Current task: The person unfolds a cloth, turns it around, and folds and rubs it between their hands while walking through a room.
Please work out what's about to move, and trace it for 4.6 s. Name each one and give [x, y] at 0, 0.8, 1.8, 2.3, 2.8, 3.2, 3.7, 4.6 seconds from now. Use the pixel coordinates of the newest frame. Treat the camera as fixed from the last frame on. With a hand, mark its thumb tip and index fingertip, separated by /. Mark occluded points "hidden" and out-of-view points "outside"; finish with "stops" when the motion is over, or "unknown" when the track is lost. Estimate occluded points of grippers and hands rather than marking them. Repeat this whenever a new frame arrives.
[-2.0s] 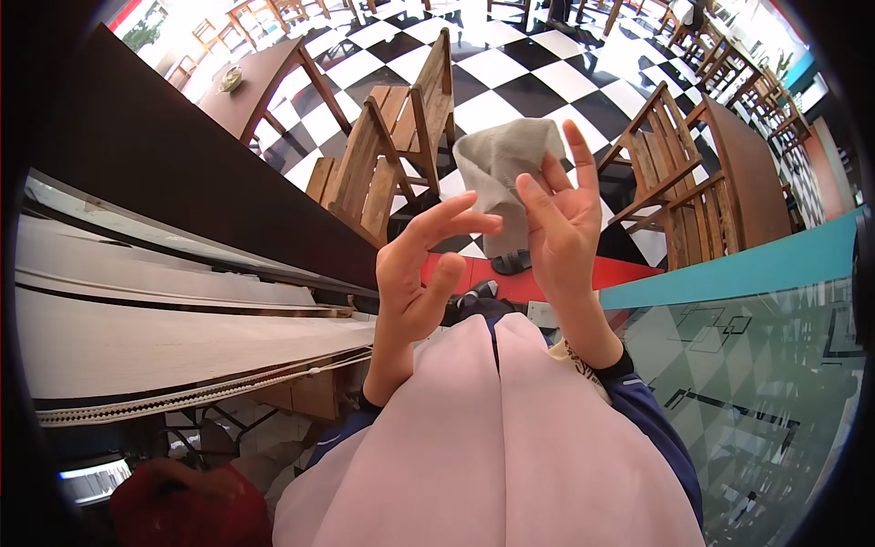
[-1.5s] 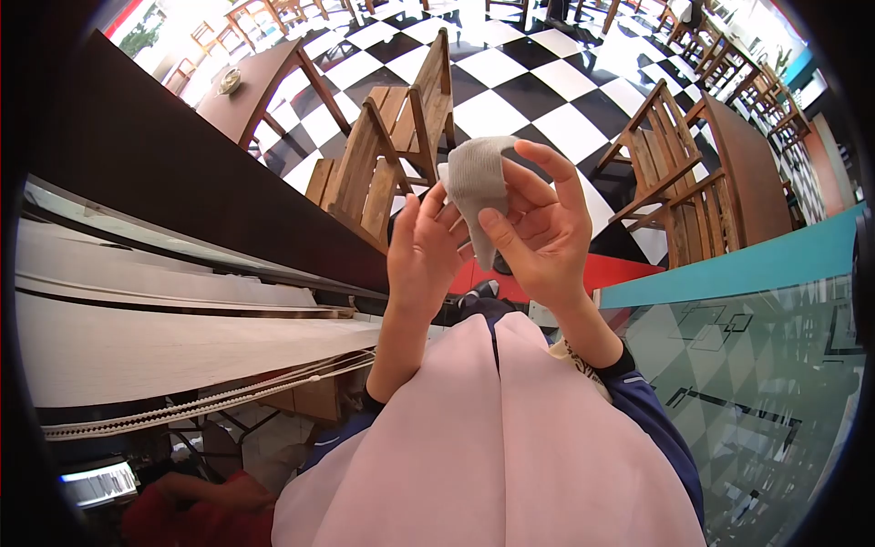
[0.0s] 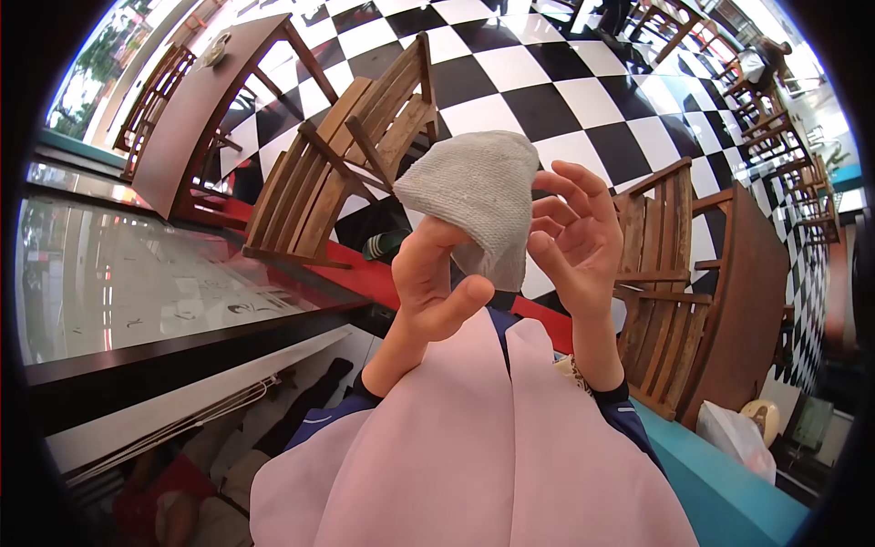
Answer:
gray cloth: [479, 191] outside outside outside outside outside outside outside
left hand: [485, 287]/[483, 227] outside outside outside outside outside outside outside
right hand: [523, 229]/[557, 161] outside outside outside outside outside outside outside

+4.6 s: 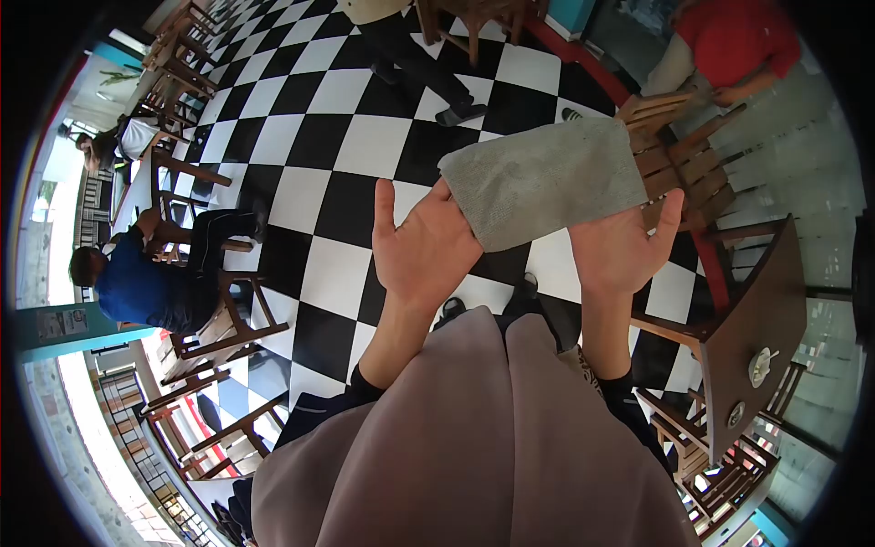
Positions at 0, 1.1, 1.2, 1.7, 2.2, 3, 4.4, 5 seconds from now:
gray cloth: [543, 181] [544, 68] [514, 47] [309, 20] [335, 12] outside outside outside
left hand: [382, 177]/[475, 155] [522, 71]/[532, 79] [485, 49]/[501, 53] [363, 36]/[347, 19] [300, 21]/[310, 20] outside [216, 19]/[226, 19] outside
right hand: [678, 194]/[608, 138] [628, 44]/[548, 50] [599, 21]/[529, 25] outside/[365, 11] outside/[320, 1] outside outside outside

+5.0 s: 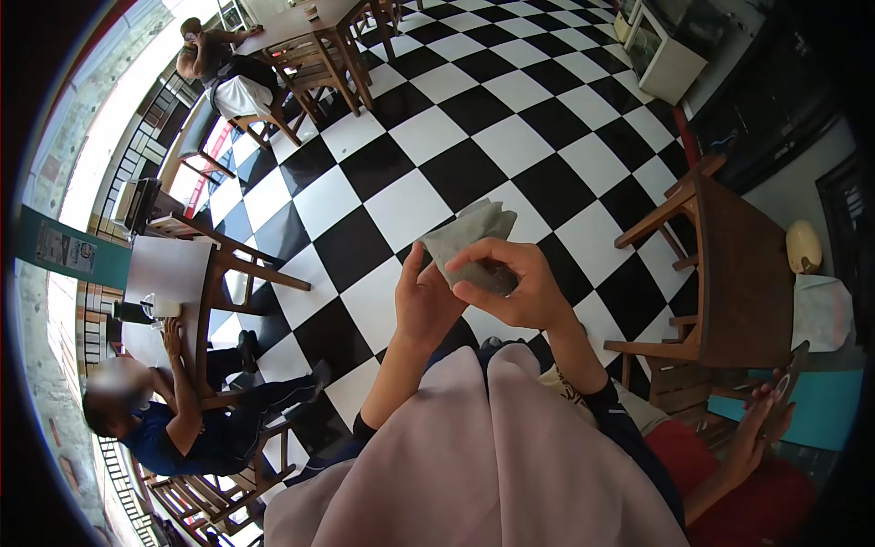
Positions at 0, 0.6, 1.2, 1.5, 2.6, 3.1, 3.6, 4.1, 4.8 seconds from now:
gray cloth: [472, 235] [415, 23] outside outside outside outside outside stops
left hand: [412, 240]/[473, 230] [390, 27]/[406, 27] outside outside outside outside outside stops
right hand: [465, 282]/[461, 257] [447, 19]/[435, 20] outside outside outside outside outside outside outside

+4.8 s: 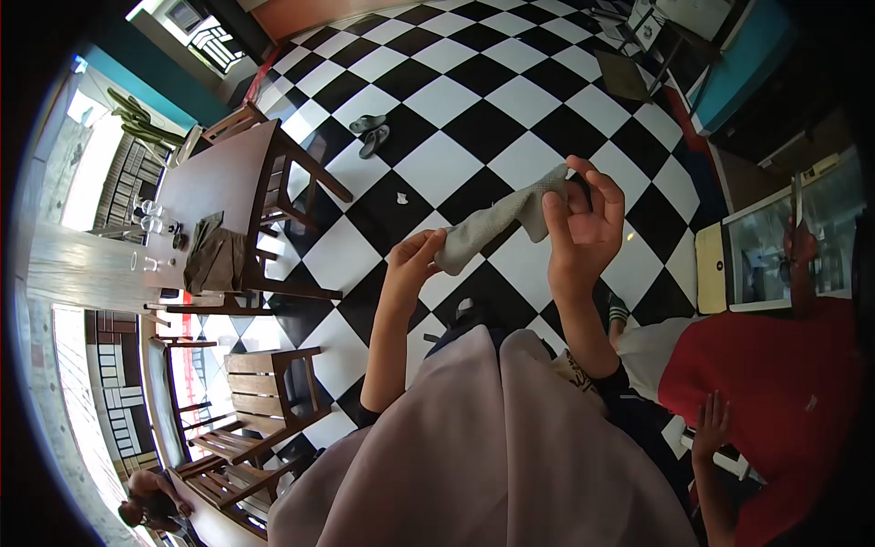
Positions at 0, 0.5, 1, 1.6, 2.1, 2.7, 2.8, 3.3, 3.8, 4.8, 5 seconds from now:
gray cloth: [503, 217] [474, 43] outside outside outside outside outside outside outside outside outside
left hand: [438, 226]/[452, 236] [414, 46]/[420, 46] outside outside outside outside outside outside outside outside outside
right hand: [548, 197]/[584, 165] [530, 45]/[555, 32] outside outside outside outside outside outside outside outside outside

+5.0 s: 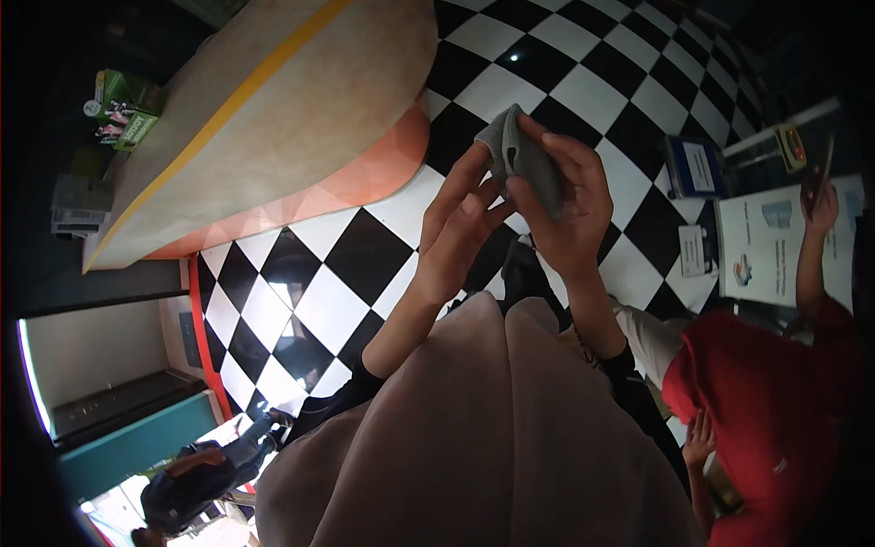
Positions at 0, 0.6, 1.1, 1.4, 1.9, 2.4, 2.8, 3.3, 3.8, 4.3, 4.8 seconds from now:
gray cloth: [517, 157] [542, 3] outside outside outside outside outside outside outside outside outside
left hand: [472, 192]/[487, 134] [517, 8]/[520, 3] unknown
right hand: [516, 178]/[545, 127] [545, 13]/outside outside outside outside outside outside outside outside outside outside

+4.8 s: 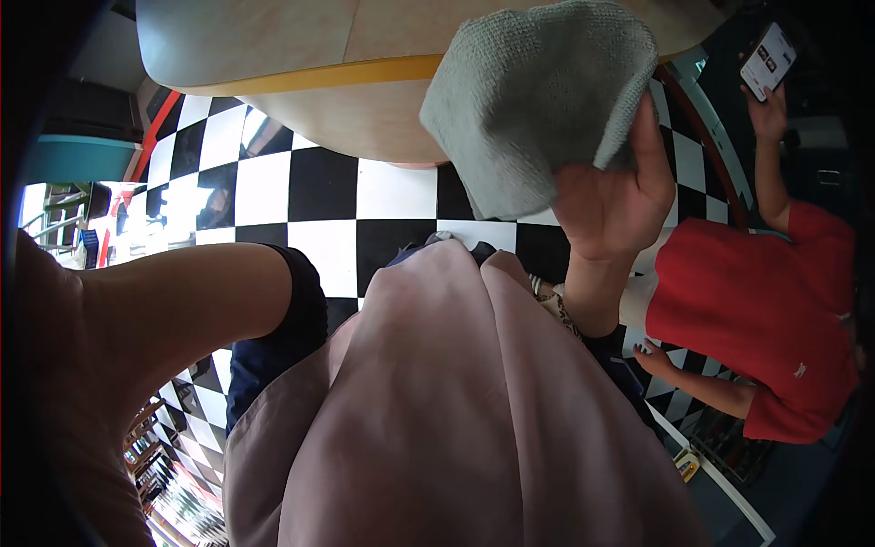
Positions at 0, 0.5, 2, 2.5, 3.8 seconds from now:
gray cloth: [537, 103] [467, 89] [173, 475] [235, 517] [172, 492]
right hand: [649, 108]/[612, 38] [581, 80]/[517, 22] [206, 506]/[169, 472] outside/[241, 530] [181, 497]/[179, 488]

